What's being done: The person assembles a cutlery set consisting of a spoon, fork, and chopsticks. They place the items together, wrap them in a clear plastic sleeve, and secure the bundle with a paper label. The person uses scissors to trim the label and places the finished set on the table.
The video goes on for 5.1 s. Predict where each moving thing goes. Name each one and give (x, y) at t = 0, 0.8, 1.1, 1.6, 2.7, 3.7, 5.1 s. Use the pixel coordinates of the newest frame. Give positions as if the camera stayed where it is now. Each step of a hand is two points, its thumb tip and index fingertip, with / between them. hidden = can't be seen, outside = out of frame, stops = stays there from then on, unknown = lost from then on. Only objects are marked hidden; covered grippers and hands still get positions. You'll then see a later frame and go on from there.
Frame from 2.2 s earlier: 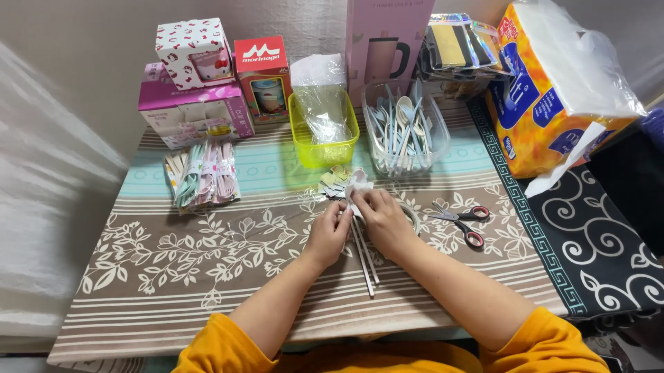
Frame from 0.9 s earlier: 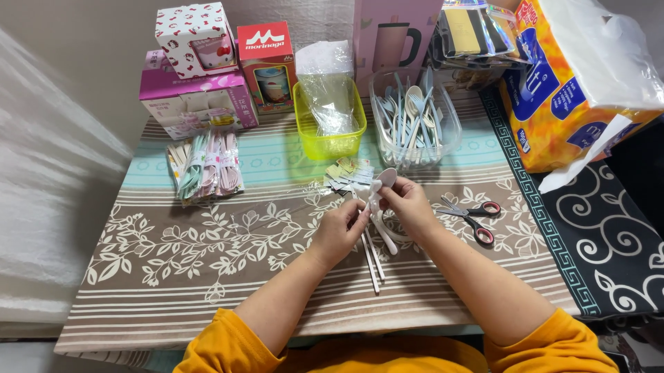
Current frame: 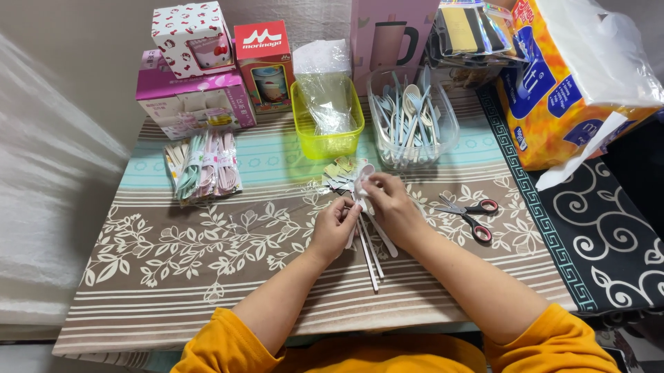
pale pink plastic spoon: (359, 189) (394, 188) (382, 179) (342, 195) (372, 175) (386, 188) (362, 199)
crumpled white tissue: (362, 183) (397, 173) (364, 196) (367, 202) hidden hidden (429, 205)
clear plastic sleeve: (298, 210) (298, 210) (298, 210) (298, 210) (298, 210) (329, 214) (327, 220)
left hand: (359, 206)/(362, 210) (367, 214)/(365, 224) (368, 214)/(362, 215) (343, 190)/(351, 190) (343, 200)/(326, 168) (352, 220)/(335, 184) (356, 220)/(350, 187)
right hand: (369, 192)/(363, 186) (406, 171)/(400, 174) (368, 191)/(367, 198) (361, 199)/(375, 213) (408, 169)/(401, 170) (414, 169)/(403, 174) (405, 180)/(385, 182)

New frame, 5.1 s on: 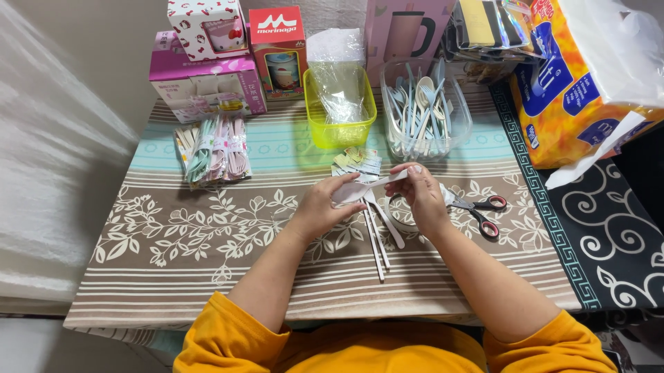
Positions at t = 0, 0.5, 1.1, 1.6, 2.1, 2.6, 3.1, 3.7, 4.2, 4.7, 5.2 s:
pale pink plastic spoon: (373, 184) (359, 186) (294, 216) (284, 217) (295, 210) stops
pale pink plastic fork: (384, 218) (384, 218) (384, 218) (384, 218) (378, 211) (384, 192) (375, 175) (387, 182) (400, 170) (401, 163) (363, 172)
crumpled white tissue: (445, 195) (445, 195) (445, 195) (445, 195) (374, 200) (394, 194) (371, 192) (408, 168) (377, 188) (370, 192) (370, 194)
clear plastic sleeve: (347, 195) (348, 192) (298, 213) (288, 215) (306, 205) stops
left hand: (364, 207)/(359, 174) (362, 200)/(363, 175) (359, 198)/(363, 175) (345, 194)/(350, 172) (356, 201)/(358, 184) (367, 200)/(366, 180) (362, 208)/(368, 182) (366, 199)/(373, 188) (369, 205)/(367, 203) (361, 207)/(367, 189) (346, 177)/(348, 181)
right hand: (414, 169)/(393, 172) (386, 181)/(392, 163) (356, 207)/(358, 191) (388, 183)/(383, 175) (382, 211)/(383, 203) (386, 185)/(388, 182) (369, 204)/(366, 185) (409, 158)/(411, 166) (383, 182)/(382, 185) (374, 185)/(374, 196) (373, 194)/(369, 204)

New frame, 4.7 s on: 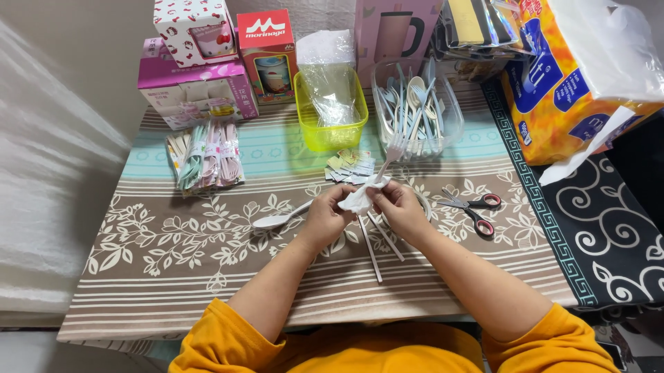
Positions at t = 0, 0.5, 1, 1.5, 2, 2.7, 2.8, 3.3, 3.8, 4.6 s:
pale pink plastic spoon: (292, 214) (292, 214) (292, 214) (292, 214) (292, 214) (292, 214) (292, 214) (292, 214) (292, 214) (307, 205)
pale pink plastic fork: (381, 174) (338, 182) (350, 220) (354, 211) (360, 214) (385, 182) (384, 183) (339, 187) (323, 177) (402, 157)
crumpled white tissue: (361, 197) (360, 199) (365, 191) (376, 171) (415, 155) (401, 157) (391, 163) (352, 198) (415, 180) (427, 191)
clear plastic sleeve: (300, 209) (300, 209) (300, 209) (300, 209) (300, 209) (300, 209) (300, 209) (300, 209) (300, 209) (315, 204)
left hand: (356, 210)/(361, 192) (340, 180)/(342, 185) (363, 207)/(358, 209) (364, 207)/(360, 211) (371, 211)/(367, 216) (369, 210)/(365, 221) (370, 209)/(368, 223) (347, 185)/(349, 186) (326, 172)/(323, 174) (324, 211)/(304, 198)
right hand: (368, 188)/(368, 198) (367, 197)/(364, 207) (372, 190)/(363, 186) (383, 170)/(381, 186) (416, 150)/(413, 163) (406, 158)/(400, 164) (394, 165)/(390, 175) (355, 202)/(364, 210) (389, 177)/(398, 164) (435, 151)/(422, 148)

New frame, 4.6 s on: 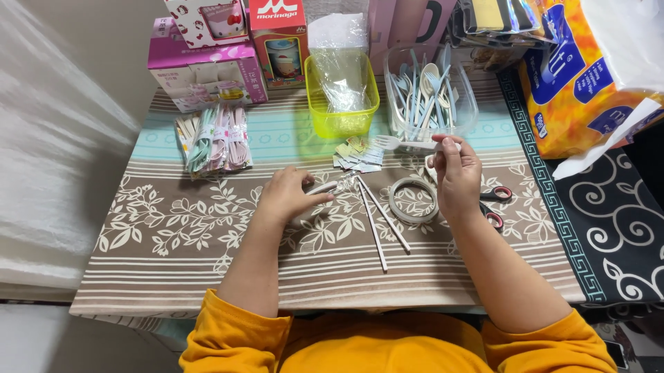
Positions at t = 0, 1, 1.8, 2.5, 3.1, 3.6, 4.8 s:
pale pink plastic spoon: (314, 190) (337, 194) (296, 204) (293, 206) (291, 206) (292, 205) (310, 172)
pale pink plastic fork: (413, 144) (383, 175) (371, 182) (352, 185) (342, 186) (339, 187) (311, 164)
pale pink chopstick: (372, 226) (372, 226) (372, 226) (372, 226) (372, 226) (372, 226) (395, 197)
crumpled white tissue: (432, 166) (432, 166) (432, 166) (432, 166) (432, 166) (432, 166) (422, 156)
clear plastic sleeve: (324, 188) (343, 192) (354, 190) (350, 187) (347, 185) (345, 185) (311, 178)
left hand: (331, 198)/(311, 185) (343, 203)/(338, 189) (356, 198)/(358, 178) (353, 192)/(354, 170) (354, 188)/(353, 170) (358, 190)/(358, 172) (371, 197)/(372, 192)
right hand: (447, 140)/(433, 136) (424, 149)/(411, 160) (395, 166)/(385, 169) (384, 169)/(376, 169) (374, 180)/(380, 172) (367, 187)/(368, 177) (430, 148)/(421, 143)

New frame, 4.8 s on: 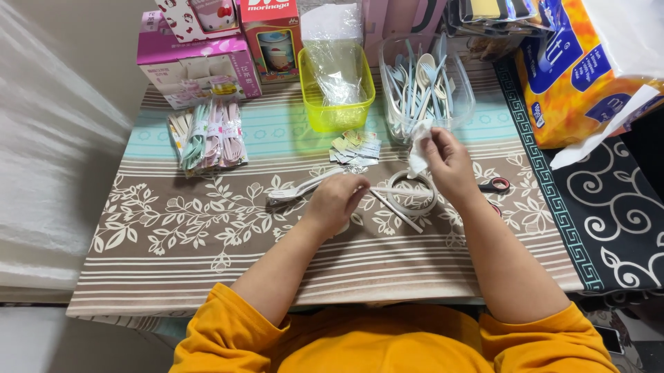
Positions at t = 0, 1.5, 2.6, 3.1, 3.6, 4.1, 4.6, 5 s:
pale pink chopstick: (392, 191) (399, 158) (349, 167) (361, 153) (377, 138) (378, 157) (380, 161) (444, 142)
pale pink chopstick: (394, 209) (402, 162) (346, 175) (388, 205) stops
crumpled white tissue: (419, 148) (377, 164) (366, 199) (397, 169) (456, 132) (447, 149) (435, 172) (435, 172)
left hand: (368, 191)/(369, 186) (373, 193)/(362, 196) (334, 155)/(320, 132) (332, 147)/(321, 149) (344, 159)/(342, 159) (352, 173)/(349, 169) (348, 180)/(343, 154) (313, 183)/(311, 186)
right hand: (427, 140)/(418, 136) (386, 167)/(387, 181) (360, 192)/(375, 206) (406, 151)/(408, 178) (482, 123)/(466, 151) (401, 163)/(406, 148) (394, 165)/(389, 153) (458, 135)/(451, 130)

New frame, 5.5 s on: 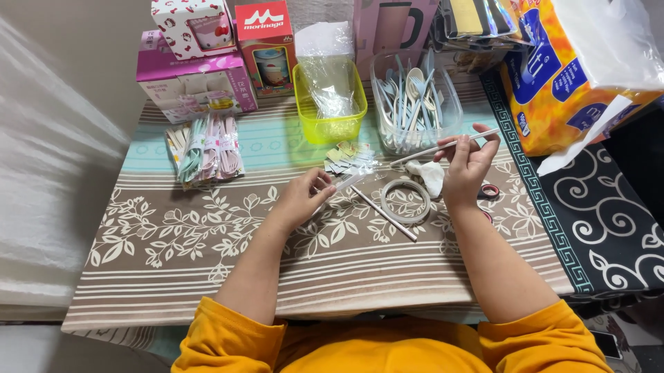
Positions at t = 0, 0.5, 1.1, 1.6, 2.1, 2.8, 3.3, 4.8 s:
pale pink plastic spoon: (329, 194) (336, 204) (335, 203) (338, 202) (339, 202) (338, 199) (333, 199) (296, 184)
pale pink plastic fork: (332, 190) (340, 201) (340, 199) (343, 198) (343, 199) (343, 196) (337, 195) (298, 180)
pale pink chopstick: (446, 146) (395, 161) (376, 172) (370, 176) (371, 177) (361, 181) (348, 185) (308, 174)
pale pink chopstick: (383, 212) (383, 212) (383, 212) (383, 212) (383, 212) (383, 212) (383, 212) (357, 187)
crumpled white tissue: (427, 176) (427, 176) (427, 176) (427, 176) (427, 176) (427, 176) (427, 176) (361, 167)
clear plastic sleeve: (340, 185) (348, 195) (349, 193) (352, 193) (352, 194) (350, 192) (344, 191) (306, 178)
left hand: (336, 191)/(331, 185) (347, 191)/(349, 186) (341, 189)/(349, 179) (342, 191)/(349, 181) (339, 186)/(347, 179) (338, 185)/(346, 178) (339, 193)/(342, 182) (358, 193)/(358, 189)
right hand: (469, 138)/(477, 128) (426, 144)/(422, 143) (410, 151)/(419, 146) (402, 152)/(406, 149) (404, 148)/(412, 150) (392, 157)/(397, 159) (382, 171)/(383, 161) (381, 184)/(363, 164)

